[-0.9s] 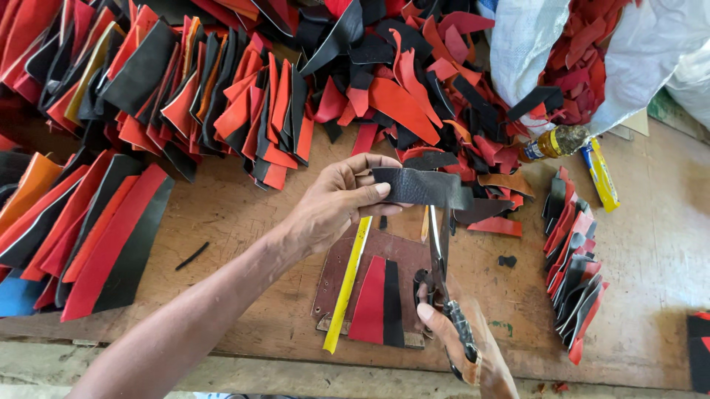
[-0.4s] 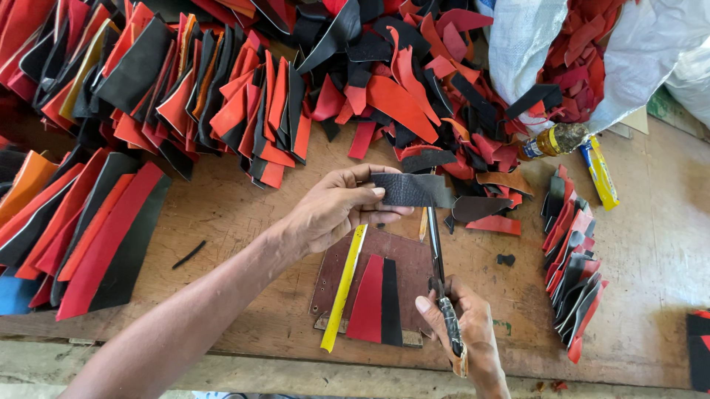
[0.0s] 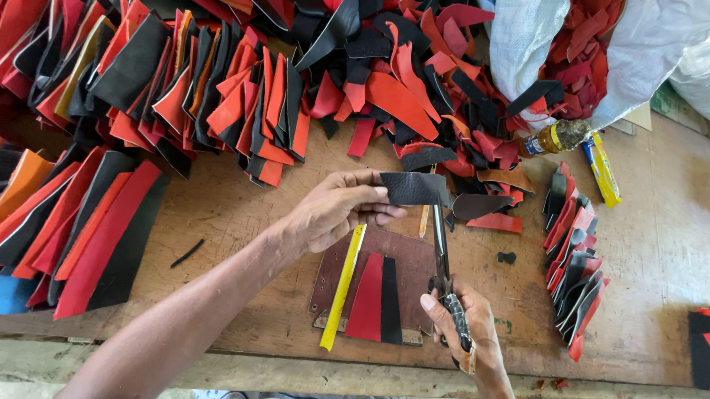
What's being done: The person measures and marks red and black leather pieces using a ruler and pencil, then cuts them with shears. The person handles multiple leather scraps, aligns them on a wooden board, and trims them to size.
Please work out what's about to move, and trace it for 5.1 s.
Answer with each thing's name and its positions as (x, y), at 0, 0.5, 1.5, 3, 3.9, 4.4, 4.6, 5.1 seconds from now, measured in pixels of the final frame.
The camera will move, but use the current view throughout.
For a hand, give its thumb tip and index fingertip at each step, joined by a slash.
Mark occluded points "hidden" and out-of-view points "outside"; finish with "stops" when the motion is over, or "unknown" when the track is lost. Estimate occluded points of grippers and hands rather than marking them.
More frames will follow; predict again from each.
large metal shears: (444, 282) (443, 284) (421, 275) (418, 264) (415, 269) (413, 263) stops
small black leather piece: (410, 188) (410, 193) (399, 205) (397, 194) (394, 198) (396, 200) stops
left hand: (381, 187)/(396, 186) (381, 189)/(393, 189) (398, 208)/(401, 206) (393, 197)/(399, 193) (390, 195)/(393, 196) stops
right hand: (424, 300)/(432, 302) (424, 303)/(432, 306) (405, 293)/(414, 293) (399, 281)/(410, 285) (397, 287)/(405, 291) (396, 280)/(403, 281) (397, 279)/(401, 282) (395, 280)/(399, 287)

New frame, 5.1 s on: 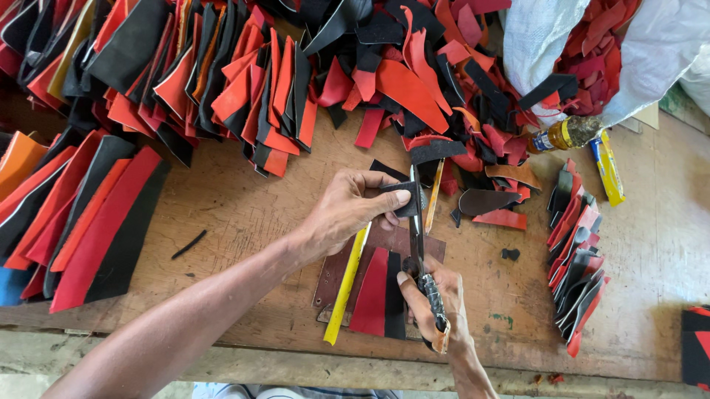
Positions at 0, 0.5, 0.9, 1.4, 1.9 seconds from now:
large metal shears: (419, 262) (471, 254) (470, 267) stops
small black leather piece: (404, 199) (399, 201) (388, 224) (377, 237) (383, 230)
left hand: (405, 196)/(408, 196) (399, 214)/(405, 205) (386, 218)/(398, 212) (379, 228)/(387, 228) (366, 254)/(370, 237)
right hand: (403, 277)/(407, 284) (456, 265)/(459, 268) (461, 290)/(482, 286) (471, 280)/(485, 262) (391, 231)/(390, 211)

